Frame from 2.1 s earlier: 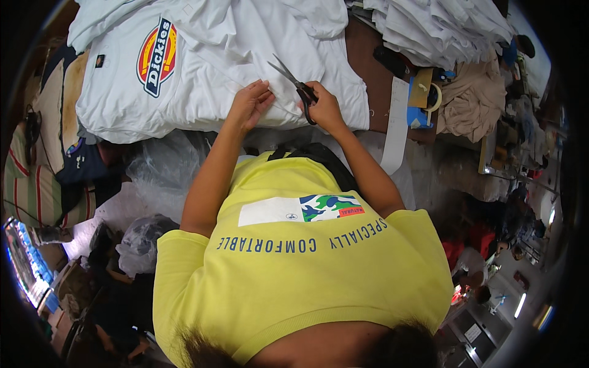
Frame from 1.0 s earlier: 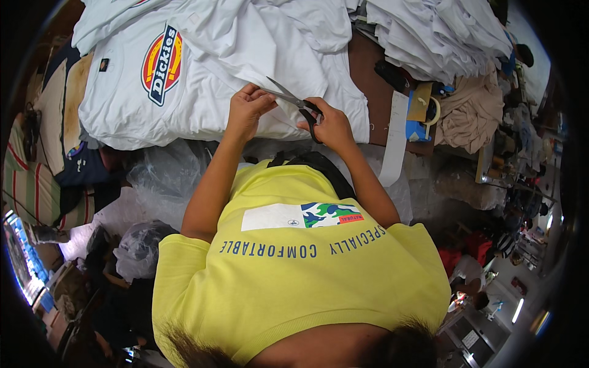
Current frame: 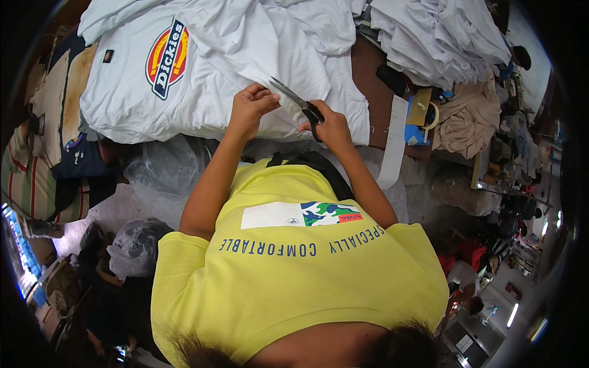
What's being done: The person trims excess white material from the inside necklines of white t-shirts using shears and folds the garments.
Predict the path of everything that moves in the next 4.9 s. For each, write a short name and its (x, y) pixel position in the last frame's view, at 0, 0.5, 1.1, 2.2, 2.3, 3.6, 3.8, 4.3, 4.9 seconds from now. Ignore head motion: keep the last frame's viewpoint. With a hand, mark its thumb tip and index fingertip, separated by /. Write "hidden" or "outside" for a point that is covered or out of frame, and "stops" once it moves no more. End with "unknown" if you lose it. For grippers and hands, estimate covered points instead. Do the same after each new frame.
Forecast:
black-handled shears: (304, 105) (300, 103) (292, 108) (287, 120) (287, 125) (347, 121) (350, 108) (318, 123) (308, 125)
white sleeveless Dickies t-shirt: (269, 48) (267, 50) (285, 31) (291, 35) (292, 35) (292, 54) (283, 58) (275, 61) (271, 58)
left hand: (276, 95)/(275, 87) (277, 97)/(275, 91) (270, 98)/(261, 78) (260, 91)/(255, 77) (260, 91)/(257, 81) (274, 105)/(257, 86) (281, 109)/(264, 86) stops
right hand: (298, 127)/(310, 105) (293, 127)/(308, 104) (284, 127)/(299, 106) (297, 129)/(296, 118) (299, 134)/(297, 122) (336, 133)/(342, 110) (339, 128)/(346, 105) (319, 144)/(324, 120) (307, 150)/(316, 126)

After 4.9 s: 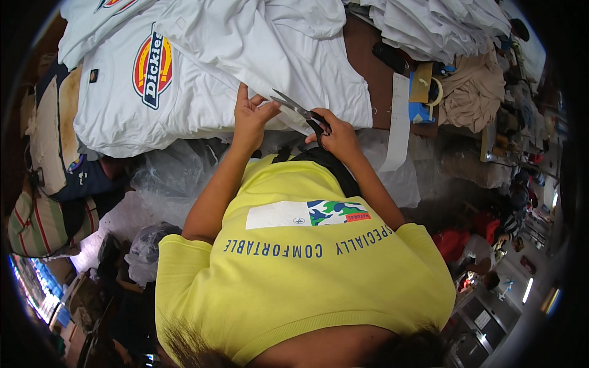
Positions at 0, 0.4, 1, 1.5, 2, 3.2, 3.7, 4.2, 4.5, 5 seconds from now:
black-handled shears: (306, 114) (310, 111) (296, 105) (303, 99) (355, 99) (369, 83) stops
white sleeveless Dickies t-shirt: (258, 51) (258, 51) (256, 49) (254, 49) (261, 56) (309, 70) (273, 57) (308, 72) (290, 94) (306, 86)
left hand: (278, 103)/(258, 77) (280, 102)/(258, 76) (278, 105)/(253, 76) (276, 99)/(255, 77) (236, 81)/(227, 71) (307, 145)/(308, 144) (254, 110)/(257, 104) (288, 54)/(284, 31) (315, 106)/(310, 81) (278, 83)/(271, 61)
right hand: (309, 139)/(315, 114) (307, 138)/(318, 110) (299, 129)/(305, 105) (298, 124)/(311, 101) (345, 116)/(355, 100) (378, 100)/(380, 96) (259, 108)/(251, 90) (438, 109)/(446, 103) (290, 105)/(278, 81) (297, 75)/(283, 52)

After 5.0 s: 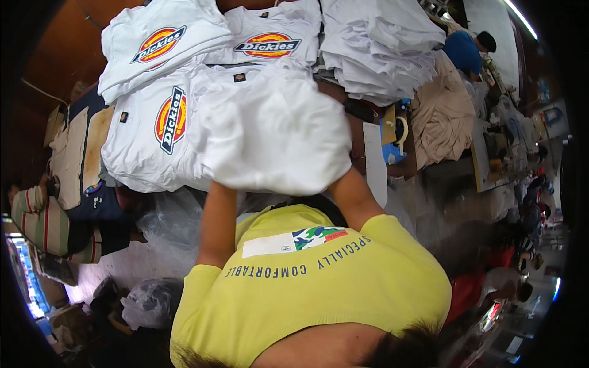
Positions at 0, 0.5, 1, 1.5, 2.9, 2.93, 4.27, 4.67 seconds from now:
white sleeveless Dickies t-shirt: (276, 133) (257, 136) (244, 174) (211, 122) (252, 97) (251, 97) outside (252, 130)
left hand: (254, 130)/(251, 116) (250, 145)/(248, 132) (227, 190)/(225, 180) (131, 168)/(135, 129) (151, 123)/(148, 116) (145, 119)/(142, 111) (44, 100)/(46, 98) (153, 169)/(151, 162)
right hand: (268, 125)/(259, 110) (346, 81)/(332, 66) (269, 191)/(270, 181) (351, 121)/(343, 79) (338, 138)/(343, 125) (341, 135)/(348, 118) unknown

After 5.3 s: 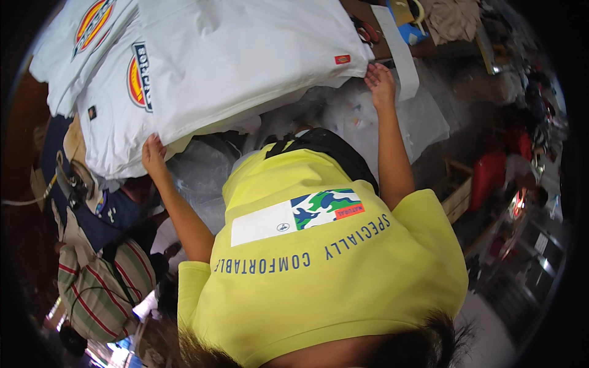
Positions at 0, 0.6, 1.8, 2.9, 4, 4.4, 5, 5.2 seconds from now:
white sleeveless Dickies t-shirt: (244, 55) (245, 55) (265, 80) (271, 37) (290, 90) (305, 144) (259, 62) (259, 64)
left hand: (150, 139)/(154, 135) (164, 143)/(156, 135) (222, 193)/(217, 195) (194, 73)/(184, 65) (243, 147)/(250, 141) (229, 334)/(221, 292) (162, 44)/(176, 44) (159, 43)/(174, 43)
right hand: (378, 68)/(376, 66) (372, 71)/(370, 69) (365, 129)/(366, 131) (361, 38)/(367, 38) (357, 105)/(351, 103) (529, 124)/(521, 103) outside outside

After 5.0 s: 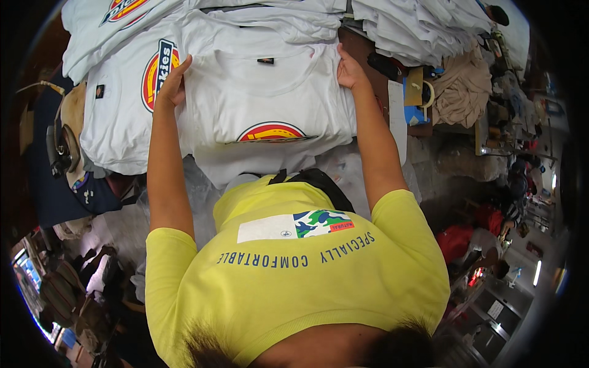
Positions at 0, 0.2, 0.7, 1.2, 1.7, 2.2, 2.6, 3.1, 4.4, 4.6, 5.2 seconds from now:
black-handled shears: (367, 91) (367, 91) (367, 91) (367, 91) (367, 91) (367, 91) (367, 91) (367, 91) (365, 91) (364, 89) (351, 68)
white sleeveless Dickies t-shirt: (269, 106) (267, 106) (270, 106) (272, 108) (278, 122) (277, 114) (277, 114) (276, 104) (289, 101) (295, 101) (299, 95)
left hand: (187, 55)/(198, 59) (183, 51)/(197, 56) (185, 119)/(189, 110) (201, 167)/(206, 154) (193, 173)/(189, 161) (183, 177)/(180, 171) (236, 123)/(228, 104) (215, 61)/(209, 51) (312, 50)/(303, 49) (308, 47)/(302, 48) (308, 30)/(305, 28)
right hand: (341, 42)/(322, 47) (342, 34)/(319, 40) (361, 126)/(357, 124) (340, 146)/(343, 144) (368, 153)/(366, 152) (362, 151)/(363, 146) (316, 112)/(316, 92) (316, 58)/(319, 45) (375, 111)/(381, 105) (366, 105)/(373, 95) (354, 83)/(355, 64)

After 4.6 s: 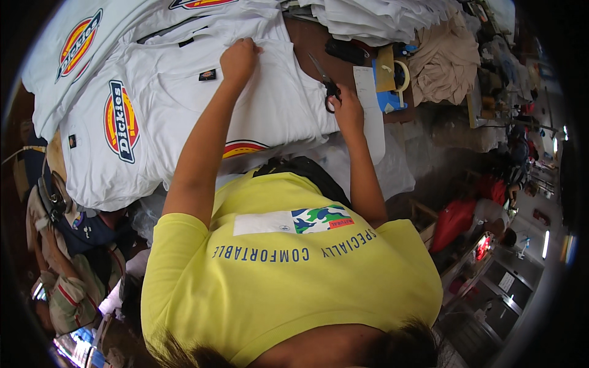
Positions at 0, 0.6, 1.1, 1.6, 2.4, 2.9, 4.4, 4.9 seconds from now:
black-handled shears: (327, 82) (305, 64) (282, 53) (334, 74) stops
white sleeveless Dickies t-shirt: (248, 112) (249, 107) (249, 105) (260, 113) (257, 124) (251, 136) (253, 120) (233, 118)
left hand: (258, 48)/(252, 50) (252, 31)/(249, 29) (247, 28)/(246, 26) (278, 48)/(279, 39) (267, 28)/(271, 22) (194, 102)/(202, 96) (260, 78)/(266, 58) (201, 177)/(191, 171)
right hand: (333, 98)/(340, 86) (312, 78)/(310, 57) (296, 70)/(294, 51) (342, 97)/(342, 91) (315, 148)/(320, 143) (312, 163)/(316, 159) (343, 122)/(348, 112) (171, 89)/(167, 83)

